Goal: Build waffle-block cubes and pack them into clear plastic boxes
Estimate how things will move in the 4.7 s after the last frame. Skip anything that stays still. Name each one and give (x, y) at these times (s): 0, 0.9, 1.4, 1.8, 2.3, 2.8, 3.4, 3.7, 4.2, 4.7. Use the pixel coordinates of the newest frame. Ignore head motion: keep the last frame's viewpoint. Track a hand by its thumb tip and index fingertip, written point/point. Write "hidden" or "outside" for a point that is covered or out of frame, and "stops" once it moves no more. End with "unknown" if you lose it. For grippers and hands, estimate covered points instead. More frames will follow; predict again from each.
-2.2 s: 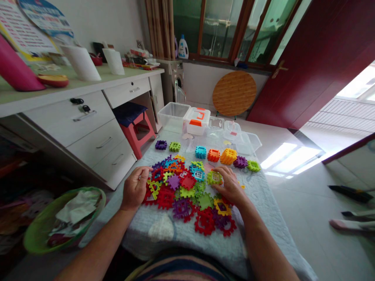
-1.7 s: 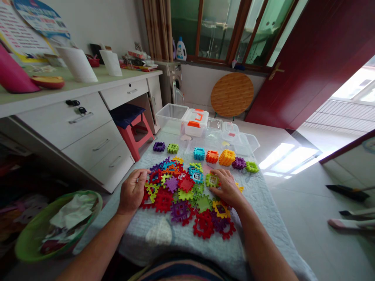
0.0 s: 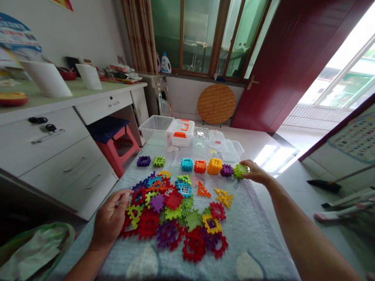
blue window waffle tile: (154, 180) (154, 180) (154, 180) (155, 181) (166, 191) hidden hidden hidden hidden hidden
blue window waffle tile: (185, 189) (185, 189) (185, 189) (185, 189) (185, 189) (185, 189) (185, 189) (185, 189) (189, 192) (192, 192)
green triangular waffle tile: (184, 179) (184, 179) (184, 179) (184, 179) (184, 179) (184, 179) (189, 179) (190, 178) (203, 203) (203, 203)
left hand: (128, 195)/(132, 193) (131, 195)/(134, 194) (149, 189)/(151, 180) (158, 188)/(161, 176) (170, 195)/(170, 187) (181, 182)/(186, 176) (180, 182)/(188, 177) (184, 176)/(188, 176) (187, 196)/(192, 184) (190, 198)/(190, 189)
right hand: (243, 175)/(239, 165) (235, 179)/(233, 173) (226, 186)/(224, 186) stops

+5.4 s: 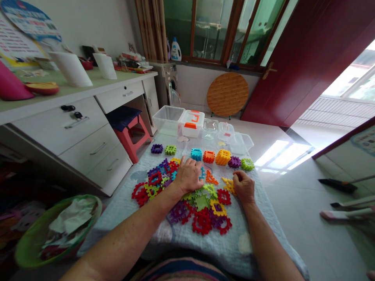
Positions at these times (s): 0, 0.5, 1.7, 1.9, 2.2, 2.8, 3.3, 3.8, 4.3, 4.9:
blue window waffle tile: hidden (179, 168) (179, 175) (179, 175) (180, 173) (198, 150) stops
blue window waffle tile: (202, 173) (192, 171) stops
left hand: (202, 179)/(202, 169) (181, 175)/(181, 164) (180, 184)/(177, 171) (179, 184)/(176, 172) (179, 180)/(178, 168) (196, 157)/(196, 148) (195, 160)/(199, 150) (194, 158)/(198, 145) (158, 169)/(163, 165) (155, 176)/(160, 170)

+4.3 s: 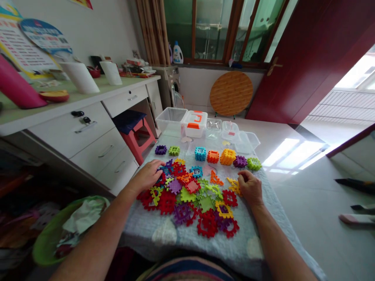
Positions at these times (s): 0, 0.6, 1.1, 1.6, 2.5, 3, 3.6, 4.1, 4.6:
red window waffle tile: (179, 169) (179, 169) (179, 169) (182, 168) (187, 176) (174, 171) (174, 177) stops
left hand: (162, 169)/(167, 166) (159, 177)/(164, 171) (165, 171)/(170, 168) (178, 170)/(185, 165) (187, 183)/(191, 172) (171, 181)/(183, 169) (171, 188)/(178, 177) (170, 188)/(175, 177) (172, 184)/(176, 175)

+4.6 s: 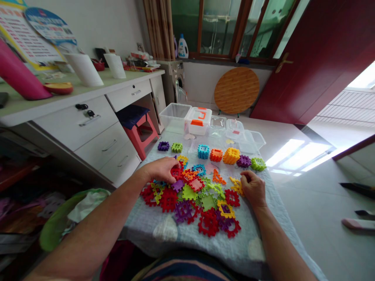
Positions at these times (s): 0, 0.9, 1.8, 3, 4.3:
red window waffle tile: (176, 172) (192, 151) stops
dark purple waffle tile: hidden hidden (160, 170) (160, 170) (161, 145)
left hand: (174, 181)/(178, 172) (187, 159)/(191, 152) (180, 151)/(185, 146) (162, 161)/(166, 156) (157, 154)/(162, 144)

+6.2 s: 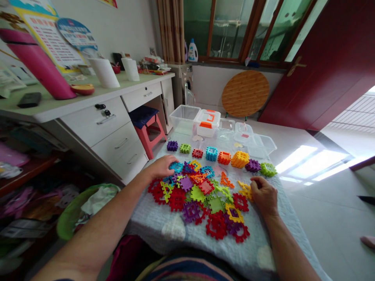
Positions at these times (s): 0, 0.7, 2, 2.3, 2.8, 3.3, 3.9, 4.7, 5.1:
blue square waffle tile: hidden hidden (183, 172) (189, 172) (191, 170) (185, 163) (178, 158) (177, 162) (177, 162)
left hand: (173, 171)/(180, 164) (179, 160)/(179, 159) (191, 177)/(189, 175) (190, 171)/(191, 167) (190, 178)/(195, 169) (187, 169)/(190, 160) (178, 157)/(181, 154) (171, 168)/(181, 159) (171, 168)/(181, 159)

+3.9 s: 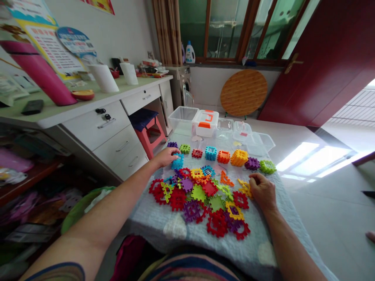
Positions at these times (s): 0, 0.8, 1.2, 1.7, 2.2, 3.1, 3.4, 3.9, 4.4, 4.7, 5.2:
blue square waffle tile: (177, 165) (177, 165) (177, 165) (177, 160) (212, 148) stops
blue square waffle tile: (178, 158) (177, 162) (177, 163) (177, 158) (211, 145) stops
green triangular waffle tile: (168, 190) (168, 190) (168, 190) (168, 190) (168, 190) (168, 190) (168, 190) (168, 192) (168, 188) (167, 178) hidden
red square waffle tile: (178, 198) (178, 198) (178, 198) (178, 198) (178, 198) (178, 198) (178, 198) (178, 198) (185, 188) stops
red cutout waffle tile: (158, 189) (158, 189) (158, 189) (158, 189) (158, 189) (158, 189) (158, 189) (163, 197) (172, 185) hidden hidden
left hand: (178, 157)/(181, 155) (171, 169)/(181, 160) (171, 169)/(181, 160) (174, 164)/(180, 156) (205, 152)/(210, 146) (210, 155)/(215, 143) (194, 165)/(199, 155) (171, 211)/(172, 179) (178, 187)/(177, 176) (177, 177)/(175, 171) (187, 185)/(183, 165)

